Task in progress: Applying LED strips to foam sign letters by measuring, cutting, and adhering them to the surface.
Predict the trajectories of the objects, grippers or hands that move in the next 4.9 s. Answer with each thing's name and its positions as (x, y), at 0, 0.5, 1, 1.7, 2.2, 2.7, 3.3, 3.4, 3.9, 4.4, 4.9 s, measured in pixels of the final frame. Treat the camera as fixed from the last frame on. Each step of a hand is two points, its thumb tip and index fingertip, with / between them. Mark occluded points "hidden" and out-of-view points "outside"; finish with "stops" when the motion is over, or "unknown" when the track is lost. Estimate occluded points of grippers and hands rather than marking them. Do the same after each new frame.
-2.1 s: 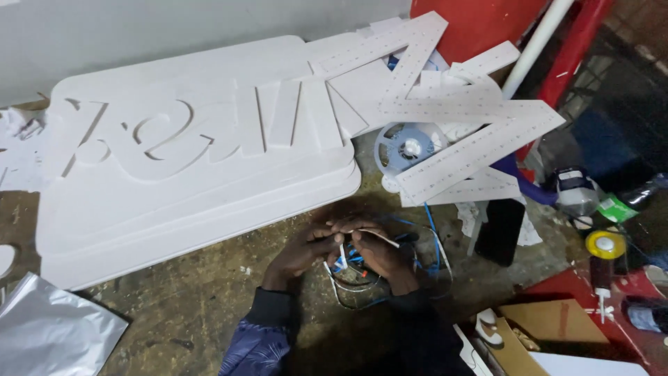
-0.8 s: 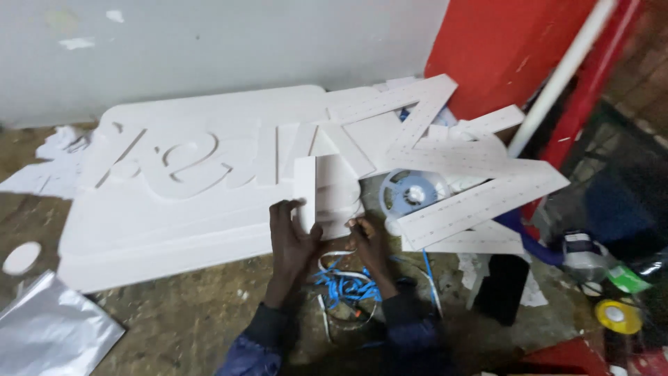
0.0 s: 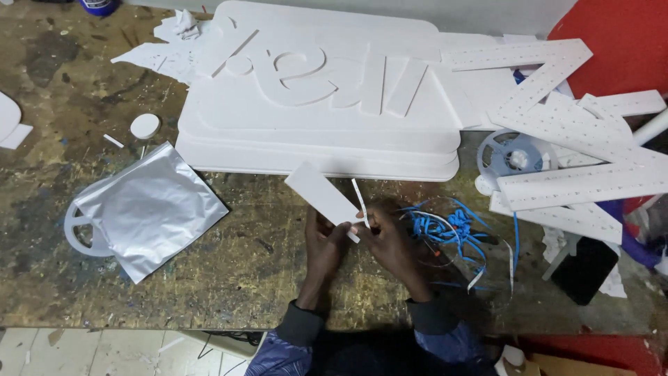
short white foam bar: (323, 198) (307, 211) (320, 209) (341, 221) (341, 216) (340, 218) (340, 222) (339, 223) (341, 221) (342, 218) (344, 216)
white LED strip: (362, 209) (344, 215) (391, 219) (346, 225) (340, 217) (339, 217) (339, 216) (339, 217) (346, 220) stops
left hand: (348, 222)/(330, 203) (335, 214)/(323, 206) (324, 197)/(289, 182) (328, 210)/(312, 192) (328, 209)/(314, 192) (328, 209)/(315, 188) (324, 212)/(323, 195) (324, 212)/(323, 194) (324, 212)/(324, 193) (325, 209)/(326, 193) (335, 211)/(329, 195)
right hand: (354, 227)/(358, 214) (331, 244)/(338, 220) (381, 220)/(381, 216) (340, 218)/(333, 228) (334, 213)/(329, 225) (333, 215)/(330, 226) (333, 214)/(331, 226) (335, 215)/(335, 221) (351, 227)/(338, 212) (349, 241)/(336, 228) (349, 239)/(340, 223)

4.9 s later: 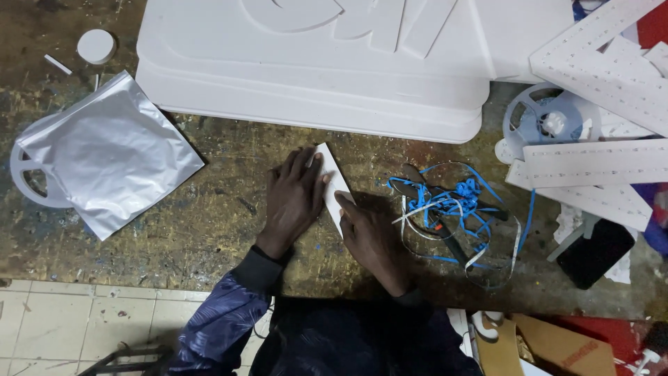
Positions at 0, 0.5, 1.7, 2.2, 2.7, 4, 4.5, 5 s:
short white foam bar: (336, 191) (333, 190) (333, 196) (334, 199) (337, 208) (335, 208) (342, 209) (452, 245)
white LED strip: (337, 192) (336, 194) (346, 210) (348, 217) (357, 233) (395, 212) (405, 213) (410, 241)
metal snips with black and orange handles: (437, 225) (437, 225) (437, 225) (437, 225) (437, 225) (437, 225) (437, 225) (452, 223)
left hand: (327, 179)/(322, 158) (336, 175)/(323, 156) (342, 188)/(324, 158) (352, 210)/(323, 160) (344, 255)/(354, 214) (372, 216)/(369, 202) (382, 214)/(390, 189) (434, 214)/(445, 178)
right hand: (340, 212)/(332, 192) (343, 217)/(334, 195) (363, 242)/(349, 222) (358, 250)/(344, 220) (359, 241)/(353, 227) (414, 213)/(410, 198) (417, 231)/(447, 186) (442, 193)/(443, 183)

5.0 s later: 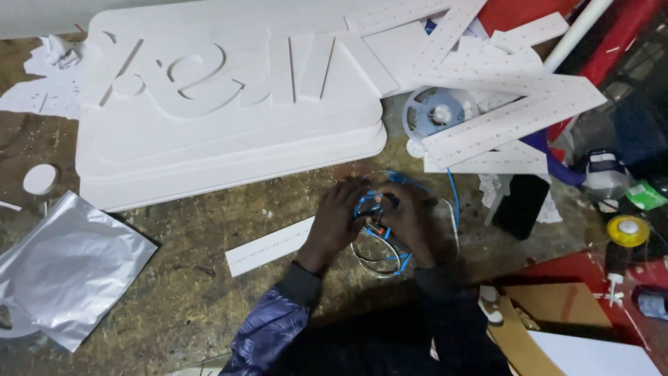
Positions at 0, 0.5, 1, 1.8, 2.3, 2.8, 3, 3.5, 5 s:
short white foam bar: (278, 245) (278, 245) (278, 245) (278, 245) (278, 245) (278, 245) (278, 245) (278, 245) (355, 242)
white LED strip: (360, 251) (360, 251) (374, 209) (387, 233) (395, 217) (395, 217) (395, 217) (395, 217) (402, 228)
metal snips with black and orange handles: (379, 221) (378, 222) (378, 188) (390, 216) (414, 198) (387, 197) (388, 188) (383, 193) (405, 180)
tangle of blue backing tape: (374, 202) (386, 196) (356, 171) (325, 184) (222, 181) (275, 223) stops
left hand: (372, 221)/(370, 187) (371, 196)/(370, 185) (310, 165)/(314, 167) (285, 151)/(281, 152) (142, 167)/(142, 168) (260, 186)/(259, 164) (359, 186)/(363, 184) (346, 175)/(350, 182) (393, 228)/(393, 227)
right hand: (378, 201)/(376, 192) (370, 237)/(372, 213) (388, 204)/(394, 183) (386, 247)/(388, 197) (406, 226)/(414, 193) (378, 241)/(388, 191) (374, 243)/(385, 189) (393, 241)/(389, 199) (421, 231)/(416, 178)

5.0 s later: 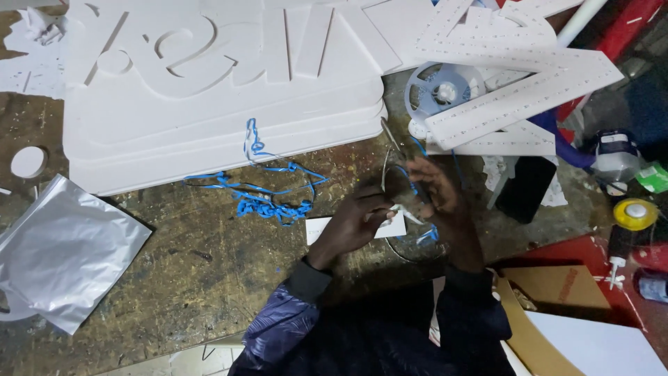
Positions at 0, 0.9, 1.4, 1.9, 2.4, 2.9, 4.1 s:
short white foam bar: (355, 227) (384, 186) (396, 195) (402, 207) (402, 207) (402, 207) hidden
white LED strip: (403, 212) (387, 215) (456, 194) (467, 211) (406, 229) stops
metal snips with black and orange handles: (407, 162) (424, 170) (457, 147) (457, 156) (421, 147) (388, 155) (425, 180)
left hand: (394, 212)/(393, 211) (398, 159)/(412, 156) (423, 161)/(429, 130) (460, 170)/(441, 168) (426, 155)/(425, 150) (391, 168)/(388, 146) (417, 177)/(423, 159)
right hand: (423, 215)/(419, 160) (446, 189)/(438, 174) (509, 202)/(491, 174) (480, 206)/(476, 183) (430, 172)/(426, 157) (417, 172)/(410, 164) (392, 220)/(384, 178)

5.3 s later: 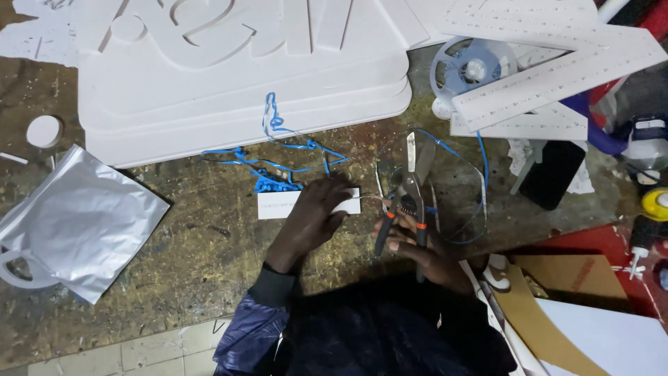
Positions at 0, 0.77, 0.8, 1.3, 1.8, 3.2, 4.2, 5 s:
short white foam bar: (309, 204) (306, 194) (306, 193) (309, 193) (310, 193) (313, 193) (314, 192) (309, 190)
white LED strip: (376, 196) (378, 143) (378, 142) (375, 143) (381, 143) (381, 146) (390, 188) (390, 188)
metal snips with black and orange handles: (410, 193) (380, 197) (380, 198) (384, 196) (383, 195) (379, 195) (390, 187) (421, 177)
left hand: (349, 216)/(354, 195) (344, 178)/(347, 170) (343, 179)/(348, 169) (344, 174)/(350, 167) (352, 173)/(352, 171) (353, 173)/(353, 174) (352, 179)/(353, 176) (351, 167)/(345, 152)
right hand: (387, 249)/(386, 207) (393, 225)/(400, 220) (394, 228)/(404, 226) (397, 226)/(416, 234) (394, 221)/(417, 230) (386, 213)/(407, 228) (396, 214)/(406, 204) (412, 199)/(427, 195)

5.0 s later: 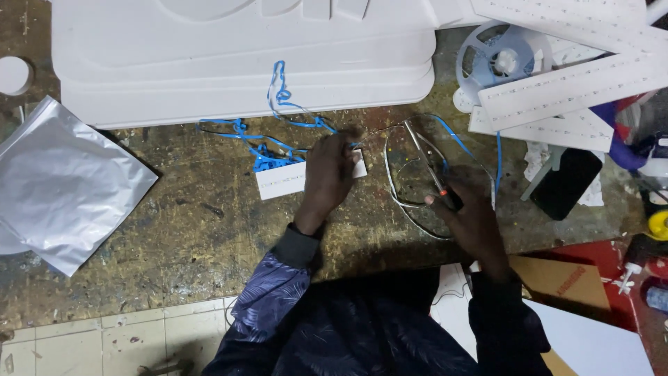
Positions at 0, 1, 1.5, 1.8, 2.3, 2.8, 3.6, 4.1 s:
short white foam bar: (310, 174) (294, 189) (378, 150) (548, 23) (570, 13) stops
white LED strip: (395, 193) (395, 193) (395, 193) (427, 192) (397, 175) (311, 179) (371, 118) (382, 130)
metal snips with black and orange handles: (433, 175) (492, 168) (501, 175) (538, 171) (552, 185) (502, 167) (459, 105) (445, 95)
tangle of blue backing tape: (273, 159) (268, 158) (320, 163) (425, 103) (403, 127) (289, 150) (339, 115) (285, 136)
left hand: (361, 157)/(356, 141) (327, 200)/(324, 160) (430, 137)/(406, 114) (568, 39)/(525, 8) (378, 149)/(389, 132) (283, 195)/(274, 162) (383, 38)/(376, 18) (383, 49)/(366, 40)
right hand: (421, 199)/(436, 195) (446, 196)/(451, 178) (446, 196)/(459, 175) (465, 186)/(475, 170) (474, 192)/(477, 184) (448, 180)/(450, 174) (431, 124)/(471, 106) (407, 130)/(453, 105)

